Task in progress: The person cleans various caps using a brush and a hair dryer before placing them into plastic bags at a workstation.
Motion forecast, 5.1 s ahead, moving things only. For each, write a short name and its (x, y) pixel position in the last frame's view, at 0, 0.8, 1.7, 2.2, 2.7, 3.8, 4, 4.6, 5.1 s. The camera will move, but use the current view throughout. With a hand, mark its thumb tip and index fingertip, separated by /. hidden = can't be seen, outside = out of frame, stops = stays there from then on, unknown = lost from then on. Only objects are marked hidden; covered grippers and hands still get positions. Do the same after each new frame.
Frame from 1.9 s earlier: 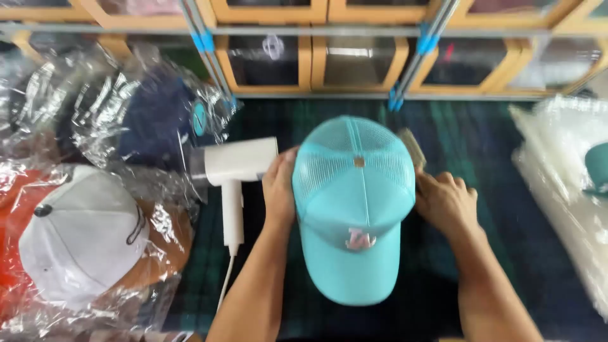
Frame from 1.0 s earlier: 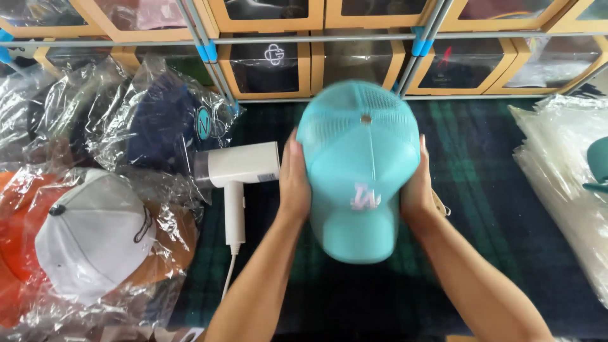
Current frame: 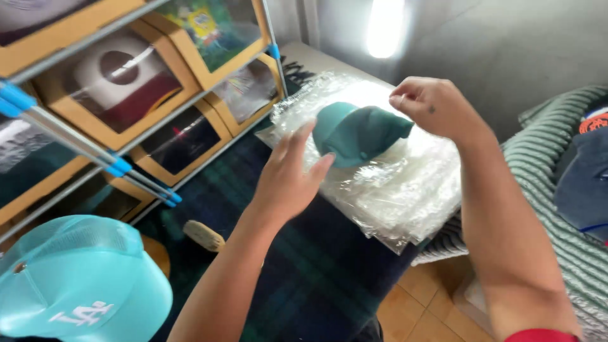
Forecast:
dark teal cap: (361, 134) (317, 100) (276, 192) stops
clear plastic bag: hidden (419, 66) outside outside outside outside outside outside outside
left hand: (331, 159)/(313, 121) (289, 112)/(287, 100) outside outside outside outside outside outside outside
right hand: (394, 100)/(391, 99) (470, 70)/(476, 72) (277, 328)/(270, 282) (259, 269)/(220, 295) outside/(220, 315) outside outside (275, 293)/(265, 270) (274, 283)/(274, 256)

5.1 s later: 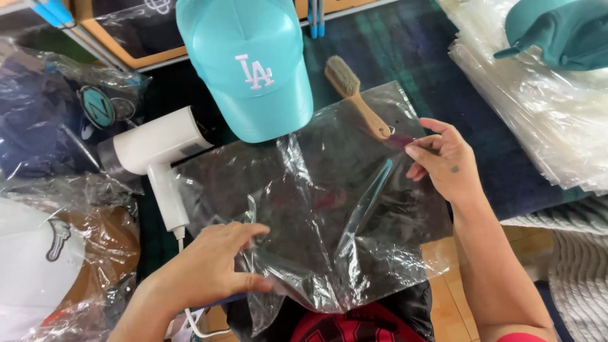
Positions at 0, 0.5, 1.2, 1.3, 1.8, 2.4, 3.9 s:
wooden-handled brush: (357, 97) (357, 97) (357, 97) (354, 94) (396, 68) stops
clear plastic bag: (313, 204) (250, 225) (303, 235) (308, 233) (317, 224) (337, 211) (304, 189)
left hand: (274, 286)/(270, 232) (141, 280)/(146, 258) (407, 208)/(411, 162) (400, 202)/(401, 154) (392, 222)/(408, 192) (223, 202)/(211, 173) (369, 206)/(363, 157)
right hand: (410, 148)/(419, 125) (337, 229)/(323, 205) (390, 135)/(391, 102) (378, 133)/(365, 96) (376, 142)/(371, 117) (398, 128)/(395, 118) (401, 224)/(416, 202)

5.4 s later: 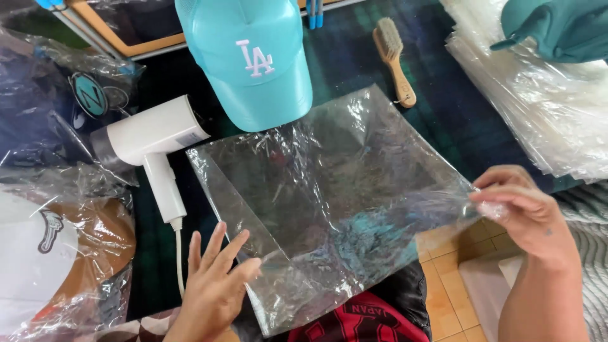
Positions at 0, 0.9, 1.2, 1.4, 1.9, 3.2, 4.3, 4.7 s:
clear plastic bag: (323, 209) (357, 216) (317, 208) (296, 205) (283, 200) (276, 189) (278, 193) (280, 197)
left hand: (241, 273)/(254, 270) (262, 232)/(229, 188) (247, 253)/(275, 226) (246, 218)/(256, 220) (348, 149)/(339, 119) (355, 154)/(338, 115) (371, 171)/(356, 128) (372, 175)/(357, 127)
right hand: (484, 215)/(475, 201) (393, 103)/(407, 104) (380, 105)/(395, 100) (357, 147)/(361, 134) (370, 122)/(365, 113) (360, 128)/(372, 117) (377, 160)/(389, 142) (409, 136)/(420, 120)

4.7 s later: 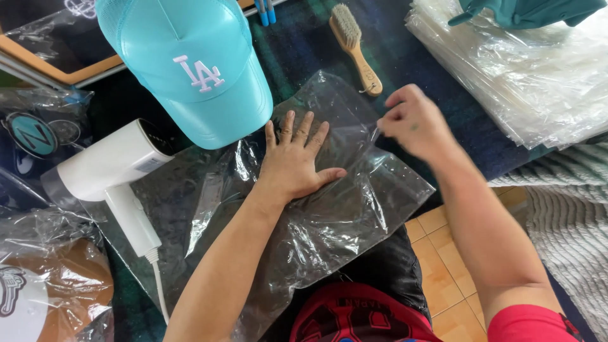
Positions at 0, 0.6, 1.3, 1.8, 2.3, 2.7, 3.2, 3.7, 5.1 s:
turquoise LA mesh cap: (188, 66) (188, 66) (188, 66) (188, 66) (188, 66) (188, 66) (188, 66) (193, 58) (253, 148)
clear plastic bag: (257, 209) (249, 202) (248, 203) (242, 195) (248, 200) (262, 204) (274, 200) (257, 211) (257, 211)
left hand: (345, 173)/(324, 125) (347, 172)/(344, 145) (354, 186)/(335, 139) (354, 201)/(342, 145) (350, 207)/(342, 148) (351, 198)/(347, 141) (337, 174)/(329, 134) (285, 139)/(283, 130) (212, 186)/(211, 182)
right hand: (379, 126)/(388, 107) (368, 170)/(377, 157) (404, 137)/(412, 133) (391, 174)/(395, 168) (422, 163)/(424, 144) (379, 187)/(386, 146) (216, 53)/outside (237, 7)/(246, 35) (332, 127)/(303, 38)

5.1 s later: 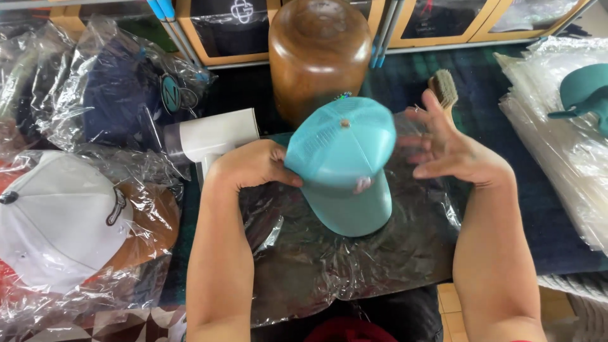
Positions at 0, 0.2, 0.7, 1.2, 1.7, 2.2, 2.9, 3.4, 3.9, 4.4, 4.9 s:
turquoise LA mesh cap: (342, 166) (344, 173) (354, 191) (370, 202) (442, 172) (536, 181) (542, 180) (546, 183) (548, 180) (537, 196) (550, 204)
clear plastic bag: (333, 228) (333, 228) (333, 228) (333, 228) (333, 228) (339, 203) (352, 196) (355, 199) (364, 197) (358, 191) (375, 200)
left hand: (301, 186)/(298, 183) (309, 190)/(311, 175) (316, 151)/(315, 146) (329, 160)/(334, 152) (361, 167)/(365, 160) (377, 190)/(399, 186) (429, 183)/(452, 177) (431, 182)/(426, 192) (448, 199)/(453, 198) (454, 195)/(462, 196) (455, 190)/(463, 193)
right hand: (420, 172)/(424, 92) (383, 155)/(379, 108) (381, 175)/(367, 134) (417, 161)/(376, 137) (475, 162)/(464, 148) (578, 176)/(578, 170) (563, 180)/(580, 197) (573, 184)/(601, 207) (572, 188)/(585, 199) (581, 186)/outside (588, 217)/outside

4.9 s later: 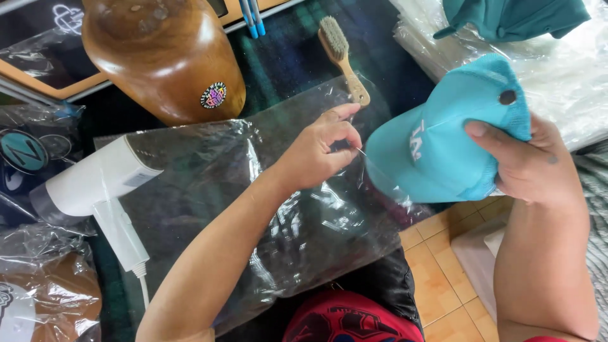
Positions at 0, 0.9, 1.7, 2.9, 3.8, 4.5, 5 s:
turquoise LA mesh cap: (447, 133) (417, 169) (367, 172) (319, 139) (321, 170) (344, 193) (336, 191)
clear plastic bag: (252, 204) (241, 204) (215, 191) (183, 185) (208, 190) (248, 184) (266, 182)
left hand: (352, 152)/(358, 154) (370, 163)/(369, 168) (388, 180)/(372, 114) (270, 139)/(302, 82) (391, 207)/(363, 138) (395, 160)/(391, 155) (412, 179)/(408, 168)
right hand: (480, 136)/(497, 140) (439, 146)/(433, 126) (406, 164)/(404, 186) (328, 206)/(316, 184) (399, 156)/(375, 151) (380, 189)/(380, 166) (367, 169)/(349, 160)

